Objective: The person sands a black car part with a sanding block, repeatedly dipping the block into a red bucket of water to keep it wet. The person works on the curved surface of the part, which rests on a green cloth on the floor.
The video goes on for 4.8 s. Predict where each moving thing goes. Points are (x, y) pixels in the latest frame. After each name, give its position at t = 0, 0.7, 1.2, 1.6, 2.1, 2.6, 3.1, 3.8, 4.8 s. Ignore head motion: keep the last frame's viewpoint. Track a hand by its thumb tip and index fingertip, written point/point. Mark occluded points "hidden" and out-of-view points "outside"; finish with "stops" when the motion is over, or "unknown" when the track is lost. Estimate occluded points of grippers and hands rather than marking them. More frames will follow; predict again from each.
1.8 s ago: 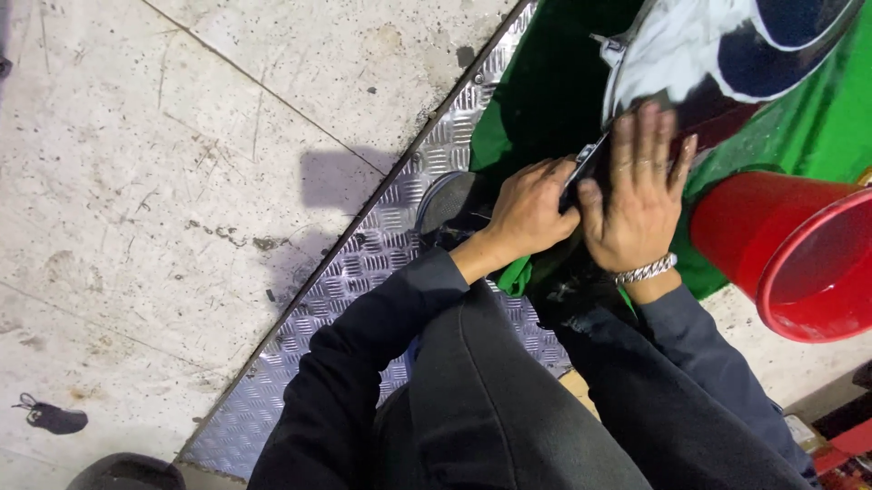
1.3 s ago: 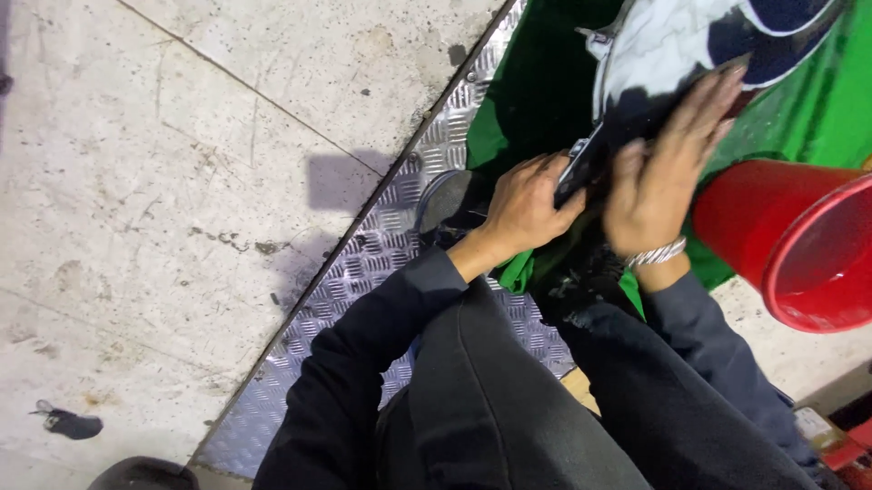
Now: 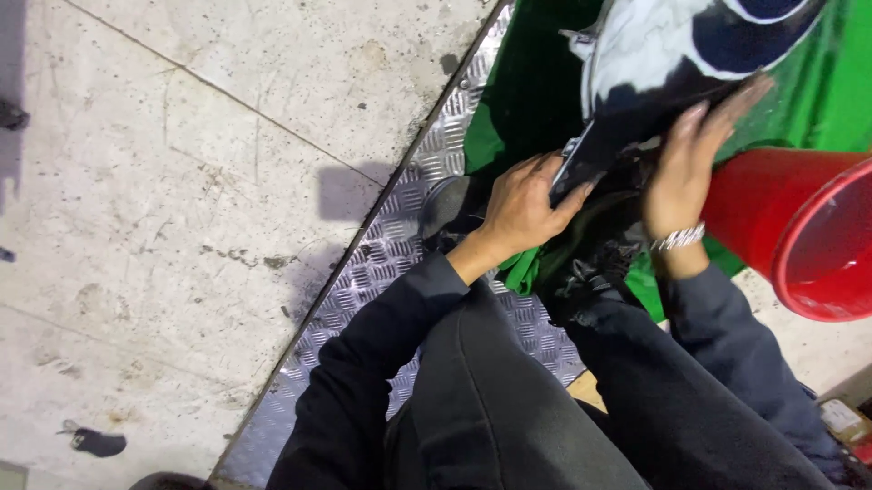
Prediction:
black curved vehicle panel with grey patches: (674, 71) (682, 63) (677, 70) (669, 72) (673, 66) (657, 70) (694, 80) (716, 33) (710, 46)
left hand: (582, 188)/(572, 159) (590, 186)/(579, 154) (593, 185)/(583, 158) (589, 186)/(579, 159) (587, 185)/(576, 157) (577, 180)/(567, 114) (623, 197)/(652, 132) (585, 185)/(649, 124) (613, 176)/(634, 111)
right hand: (682, 120)/(748, 88) (688, 123)/(744, 91) (690, 121)/(746, 85) (711, 103)/(771, 77) (676, 124)/(732, 82) (570, 184)/(605, 123) (662, 147)/(719, 98) (660, 133)/(700, 88) (684, 129)/(730, 76)

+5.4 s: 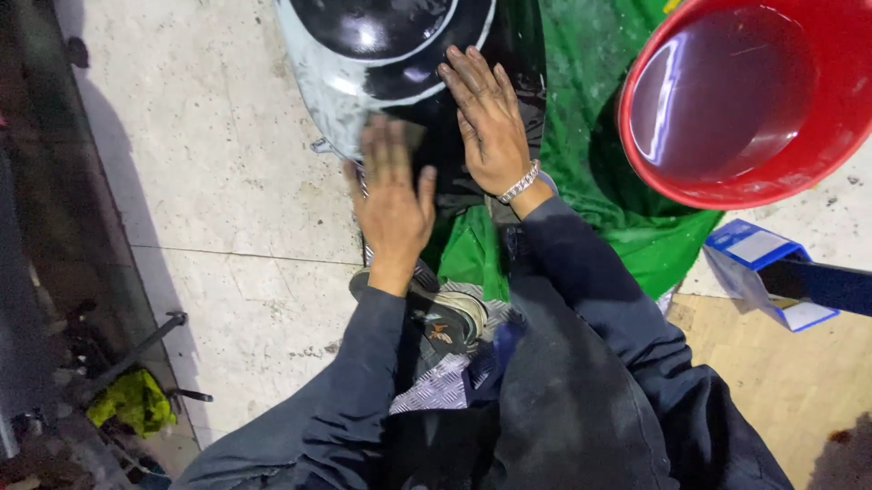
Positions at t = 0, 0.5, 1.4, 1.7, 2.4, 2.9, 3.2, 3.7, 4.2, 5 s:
small grey sanding pad: (396, 139) (415, 170) (358, 151) (397, 171) (422, 180) (384, 150) (408, 166) (385, 144) (382, 124) (413, 107)
left hand: (443, 173)/(407, 130) (466, 196)/(414, 160) (440, 166)/(367, 148) (457, 186)/(395, 160) (480, 199)/(422, 167) (449, 174)/(390, 145) (462, 186)/(403, 154) (454, 169)/(390, 140) (450, 155)/(390, 120) (465, 146)/(422, 102)

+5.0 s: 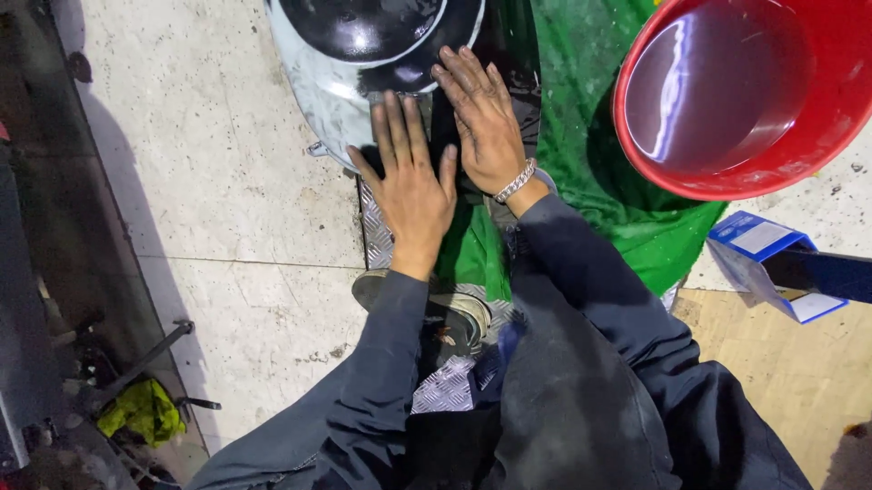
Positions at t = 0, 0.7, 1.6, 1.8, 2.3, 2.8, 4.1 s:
small grey sanding pad: (402, 112) (402, 125) (388, 126) (412, 156) (409, 172) (413, 167) (424, 191)
left hand: (455, 149)/(410, 106) (449, 158)/(409, 116) (442, 153)/(391, 116) (461, 175)/(411, 139) (481, 183)/(410, 164) (480, 182)/(412, 162) (445, 238)/(428, 196)
right hand: (455, 111)/(431, 66) (456, 111)/(433, 66) (455, 113)/(433, 70) (454, 111)/(434, 67) (455, 111)/(433, 67) (457, 109)/(434, 65) (451, 144)/(429, 99)

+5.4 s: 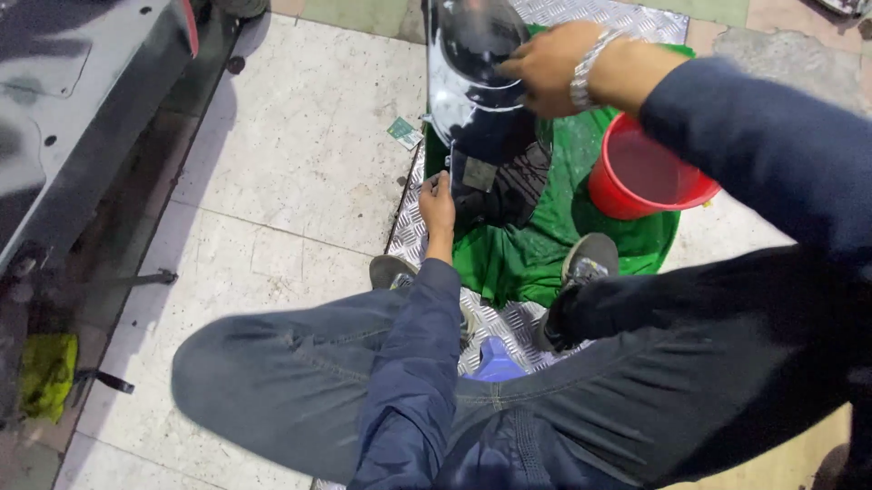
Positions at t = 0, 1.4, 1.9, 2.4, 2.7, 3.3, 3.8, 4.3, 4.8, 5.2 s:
black curved vehicle panel with grey patches: (488, 95) (553, 86) (553, 93) (557, 92) (551, 92) (550, 90) (553, 92) (557, 95) (561, 87) (555, 85)
small grey sanding pad: (478, 174) (495, 157) (498, 155) (496, 148) (501, 190) (497, 147) (494, 146) (496, 150) (497, 144) hidden
left hand: (444, 174)/(444, 176) (459, 141)/(466, 164) (464, 150)/(469, 192) (464, 151)/(471, 189) (460, 155)/(473, 190) (465, 153)/(478, 191) stops
right hand: (535, 97)/(518, 70) (472, 197)/(484, 156) (477, 202)/(490, 160) (473, 189)/(486, 150) (478, 222)/(491, 184) (478, 190)/(490, 152) (477, 182)/(487, 145) (478, 184)/(491, 148) (479, 183)/(490, 147) (500, 204)/(511, 169)

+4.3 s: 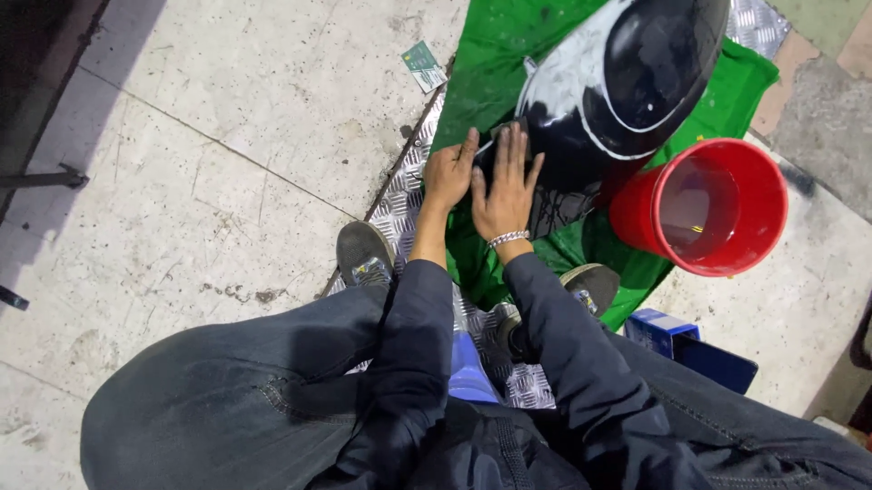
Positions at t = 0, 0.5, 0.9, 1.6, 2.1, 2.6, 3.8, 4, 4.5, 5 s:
black curved vehicle panel with grey patches: (608, 98) (616, 90) (609, 82) (606, 87) (605, 91) (614, 90) (604, 82) stops
small grey sanding pad: (510, 136) (515, 133) hidden hidden hidden hidden (510, 156) hidden hidden hidden
left hand: (476, 131)/(469, 173) (478, 132)/(474, 169) (476, 129)/(468, 172) (477, 136)/(471, 172) (479, 140)/(475, 171) (484, 138)/(482, 158) (471, 133)/(466, 172) stops
right hand: (475, 170)/(504, 132) (478, 173)/(506, 135) (491, 197)/(516, 161) (493, 170)/(519, 127) (489, 160)/(520, 115) (479, 164)/(505, 120) (474, 190)/(499, 151) (474, 200)/(503, 161) (472, 193)/(502, 157) (475, 203)/(504, 169)

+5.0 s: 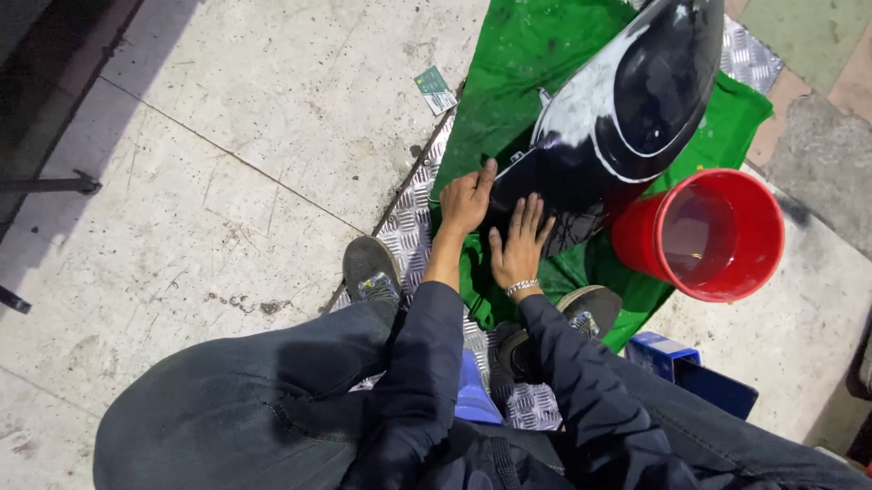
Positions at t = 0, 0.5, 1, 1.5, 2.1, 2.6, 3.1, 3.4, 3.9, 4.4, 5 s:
small grey sanding pad: hidden hidden (534, 178) hidden hidden (525, 199) (532, 208) (531, 161) (533, 160) (534, 170) (504, 163)
left hand: (493, 163)/(484, 198) (488, 161)/(484, 199) (488, 160)/(479, 201) (490, 157)/(480, 199) (493, 157)/(484, 194) (492, 156)/(486, 190) (491, 158)/(488, 187) (490, 159)/(488, 185) (493, 161)/(490, 187) (503, 163)/(499, 175) (508, 186)/(505, 153)
right hand: (490, 226)/(520, 195) (489, 225)/(518, 194) (500, 202)/(528, 165) (505, 193)/(528, 153) (498, 211)/(523, 173) (490, 224)/(516, 187) (493, 235)/(518, 198) (488, 198)/(516, 157) (491, 186)/(519, 149) (498, 195)/(522, 161) (617, 200)/(606, 164)

